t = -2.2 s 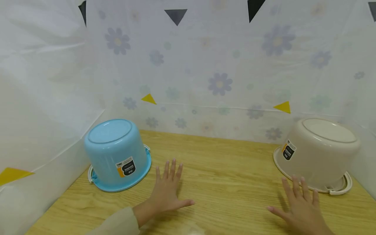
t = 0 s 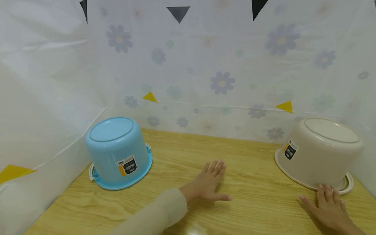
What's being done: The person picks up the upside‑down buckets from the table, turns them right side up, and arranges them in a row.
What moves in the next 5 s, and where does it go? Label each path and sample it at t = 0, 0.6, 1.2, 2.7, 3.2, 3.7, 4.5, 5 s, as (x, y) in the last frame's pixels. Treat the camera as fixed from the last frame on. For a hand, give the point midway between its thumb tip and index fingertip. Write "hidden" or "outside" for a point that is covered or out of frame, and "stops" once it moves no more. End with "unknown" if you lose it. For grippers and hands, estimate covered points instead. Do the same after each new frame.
beige plastic bucket: (318, 155) (318, 155) (318, 155) (313, 157) (311, 157) (308, 158) (302, 159) (297, 160)
right hand: (314, 190) (315, 190) (317, 190) (313, 195) (312, 195) (310, 197) (306, 199) (301, 201)

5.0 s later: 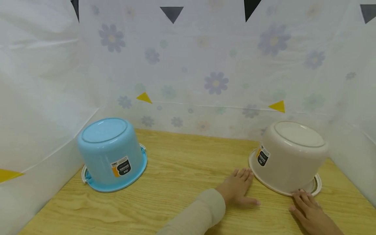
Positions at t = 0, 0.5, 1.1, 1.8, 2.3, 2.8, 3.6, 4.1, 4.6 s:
beige plastic bucket: (289, 158) (283, 159) (279, 160) (274, 159) (269, 157) (265, 157) (264, 157) (263, 158) (260, 159)
right hand: (293, 198) (289, 202) (288, 202) (287, 198) (286, 194) (284, 191) (278, 196) stops

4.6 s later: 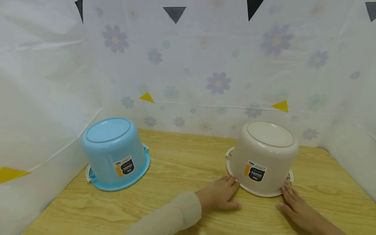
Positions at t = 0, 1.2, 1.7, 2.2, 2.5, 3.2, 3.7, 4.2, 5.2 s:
beige plastic bucket: (263, 159) (258, 160) (255, 161) (253, 162) (252, 163) (251, 164) stops
left hand: (243, 195) (239, 202) (236, 203) (233, 204) (233, 205) (228, 199) (221, 170) (223, 172) (224, 175)
right hand: (282, 195) (279, 193) (278, 194) (276, 196) (277, 197) (276, 191) (280, 185) (274, 183) (275, 185)

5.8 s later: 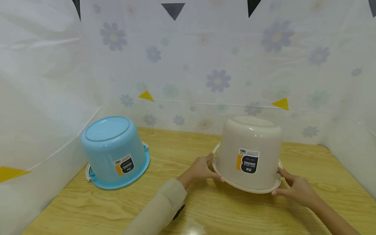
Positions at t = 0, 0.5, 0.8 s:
beige plastic bucket: (249, 154) (249, 146) (251, 146)
left hand: (220, 165) (221, 156) (222, 158)
right hand: (277, 181) (278, 173) (282, 172)

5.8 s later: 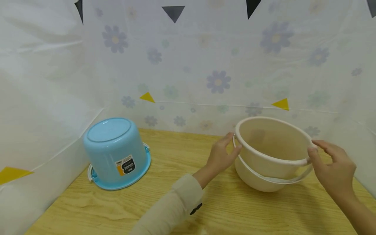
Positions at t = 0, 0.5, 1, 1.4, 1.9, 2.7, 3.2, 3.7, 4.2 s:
left hand: (238, 139) (234, 145) (224, 154) (217, 161) (211, 171) (194, 179) (175, 184) (159, 186) (151, 188)
right hand: (314, 144) (305, 152) (289, 159) (275, 166) (250, 178) (223, 183) (219, 179) (211, 177) (199, 179)

